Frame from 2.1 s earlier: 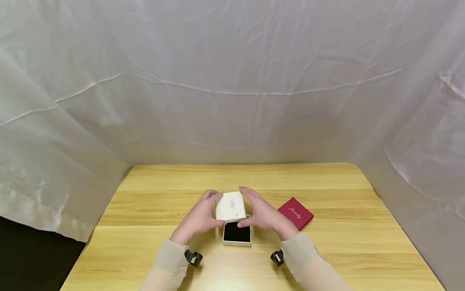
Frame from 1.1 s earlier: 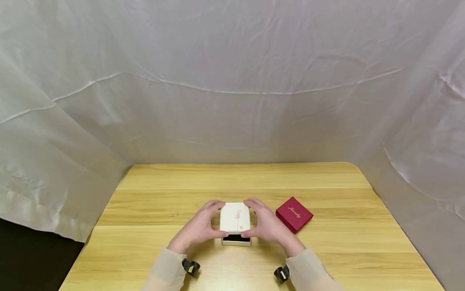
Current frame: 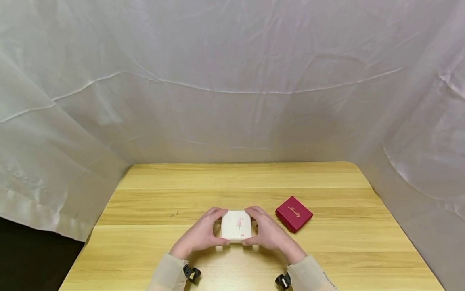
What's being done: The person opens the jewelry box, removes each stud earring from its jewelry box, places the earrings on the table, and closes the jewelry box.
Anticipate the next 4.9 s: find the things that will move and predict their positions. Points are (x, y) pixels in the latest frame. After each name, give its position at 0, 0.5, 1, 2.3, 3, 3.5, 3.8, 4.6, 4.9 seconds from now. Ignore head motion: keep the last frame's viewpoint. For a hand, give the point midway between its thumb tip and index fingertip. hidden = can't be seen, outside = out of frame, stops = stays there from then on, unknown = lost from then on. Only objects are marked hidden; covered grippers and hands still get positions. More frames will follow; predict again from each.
white jewelry box lid: (236, 225) (236, 225) (235, 224) (236, 227) (236, 227) (236, 228) (231, 227) (199, 230) (188, 231)
left hand: (230, 225) (230, 225) (231, 226) (231, 228) (229, 221) (229, 221) (223, 219) (191, 223) (181, 225)
right hand: (245, 225) (244, 224) (243, 224) (243, 227) (246, 220) (245, 221) (241, 220) (211, 227) (202, 229)

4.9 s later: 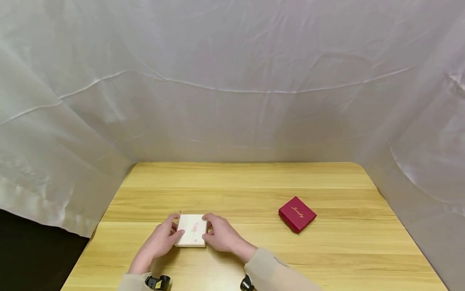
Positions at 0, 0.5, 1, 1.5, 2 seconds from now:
white jewelry box lid: (191, 230) (178, 232) stops
left hand: (184, 223) (169, 226) (164, 225) (166, 215) (190, 207)
right hand: (204, 227) (191, 235) (186, 236) (197, 225) (230, 208)

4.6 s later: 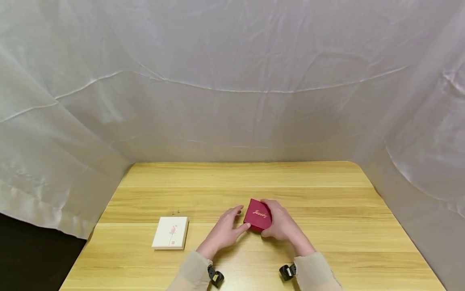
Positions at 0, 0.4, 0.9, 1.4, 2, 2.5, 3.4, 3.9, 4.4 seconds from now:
red jewelry box lid: (259, 214) (250, 220) (245, 223) stops
red jewelry box base with black insert: (259, 220) (249, 226) (245, 228) stops
left hand: (247, 214) (244, 216) (239, 218) (235, 219) (237, 224) stops
right hand: (263, 217) (254, 222) (249, 225) stops

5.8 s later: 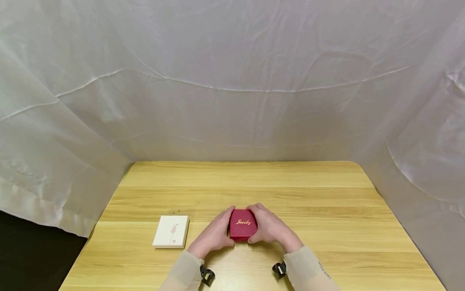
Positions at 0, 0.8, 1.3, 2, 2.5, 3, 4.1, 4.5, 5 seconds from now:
red jewelry box lid: (243, 223) (243, 222) (245, 221) (257, 212) (271, 205) (280, 199) (283, 193) stops
right hand: (248, 225) (249, 224) (249, 222) (261, 214) (276, 206) (285, 200) (287, 193) (287, 193) (275, 200)

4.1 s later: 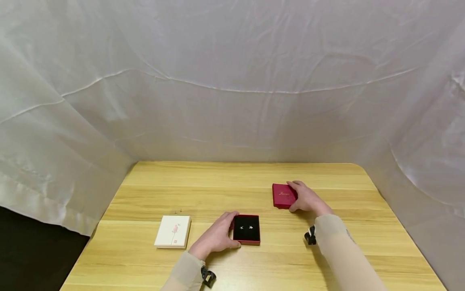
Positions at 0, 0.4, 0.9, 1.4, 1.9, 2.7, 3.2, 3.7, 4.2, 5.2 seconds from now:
star stud earring: (251, 227) (251, 227) (251, 227) (251, 227) (251, 227) (251, 227) (251, 227) (251, 229) (251, 230) (294, 218)
right hand: (289, 195) (289, 194) (277, 201) (260, 219) (254, 226) (252, 229) (253, 229) (253, 230) (253, 231) (296, 218)

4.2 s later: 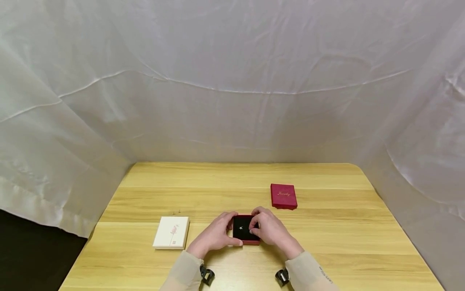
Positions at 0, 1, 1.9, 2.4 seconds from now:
star stud earring: (250, 230) (292, 217) (302, 216) hidden
right hand: (252, 231) (294, 218) (304, 216) (300, 206)

